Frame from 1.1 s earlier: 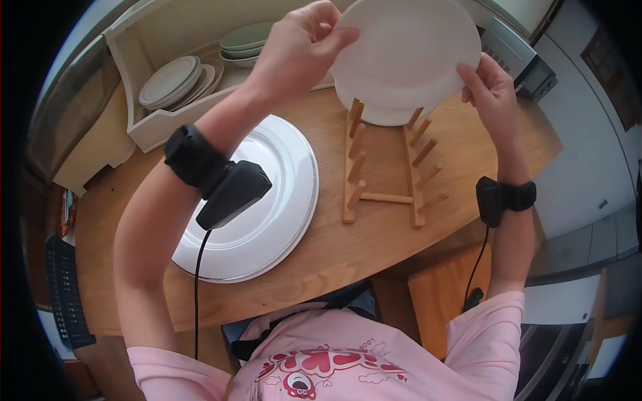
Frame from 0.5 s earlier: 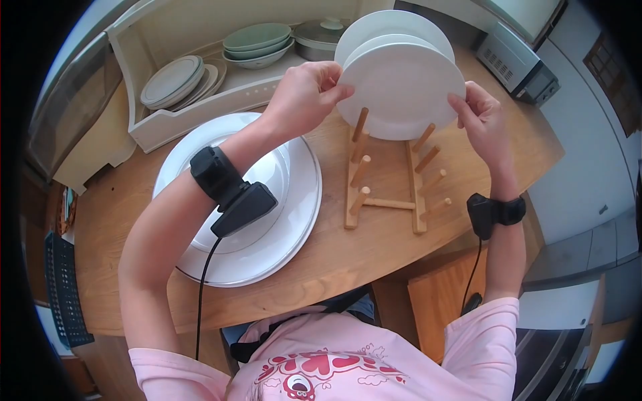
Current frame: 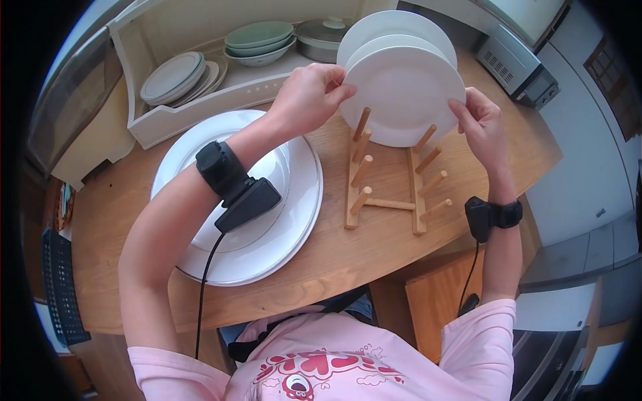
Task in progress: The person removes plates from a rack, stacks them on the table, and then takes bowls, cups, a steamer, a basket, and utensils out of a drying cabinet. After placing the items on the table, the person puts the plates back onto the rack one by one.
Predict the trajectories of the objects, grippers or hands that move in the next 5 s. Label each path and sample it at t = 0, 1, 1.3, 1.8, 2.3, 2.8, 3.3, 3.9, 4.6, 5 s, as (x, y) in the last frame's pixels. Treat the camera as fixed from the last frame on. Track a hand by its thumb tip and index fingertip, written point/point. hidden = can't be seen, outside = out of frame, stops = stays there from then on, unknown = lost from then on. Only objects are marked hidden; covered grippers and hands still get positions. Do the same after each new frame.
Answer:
large silver-rimmed white plate: (237, 193) (232, 194) (230, 189) (215, 168) (342, 54) (429, 57) (413, 86) (407, 87) stops
left hand: (351, 89)/(347, 88) (182, 161)/(166, 157) (176, 156)/(161, 153) (133, 108)/(140, 108) outside/(220, 0) (342, 41)/(345, 38) (338, 83)/(341, 83) (254, 113)/(248, 99) (183, 161)/(169, 156) (170, 148)/(168, 148)
right hand: (451, 102)/(448, 102) (463, 85)/(468, 76) (451, 91)/(454, 82) (425, 101)/(423, 99) (468, 83)/(450, 69) (512, 95)/(507, 90) (492, 109)/(489, 102) (488, 106)/(485, 99) (504, 91)/(515, 82) (481, 87)/(485, 81)

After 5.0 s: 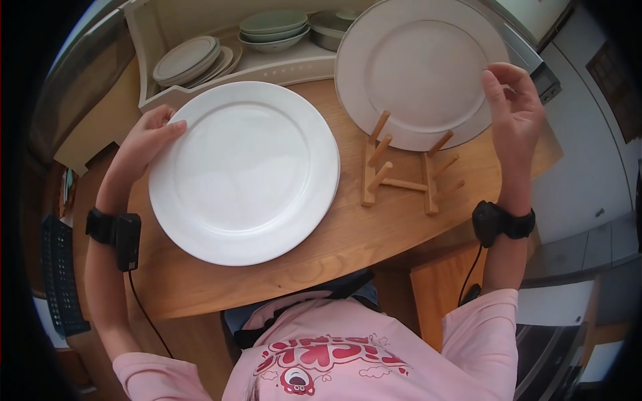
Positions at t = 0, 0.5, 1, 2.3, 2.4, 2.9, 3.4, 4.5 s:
large wide-rimmed white plate: (244, 170) (243, 149) (325, 69) (433, 86) (432, 87) (432, 89) (434, 88) hidden
large glossy rimless white plate: hidden hidden (261, 176) (261, 176) (261, 176) (261, 176) (255, 177) (395, 82)
left hand: (184, 123)/(182, 125) (146, 107)/(150, 110) (155, 31)/(170, 17) (356, 80)/(359, 68) (354, 83)/(358, 71) (236, 111)/(229, 96) (194, 145)/(189, 145) outside
right hand: (490, 73)/(493, 69) (423, 90)/(423, 88) (456, 93)/(439, 77) (513, 119)/(510, 108) (513, 120)/(510, 108) (513, 122)/(510, 112) (547, 106)/(558, 102) (537, 113)/(527, 96)

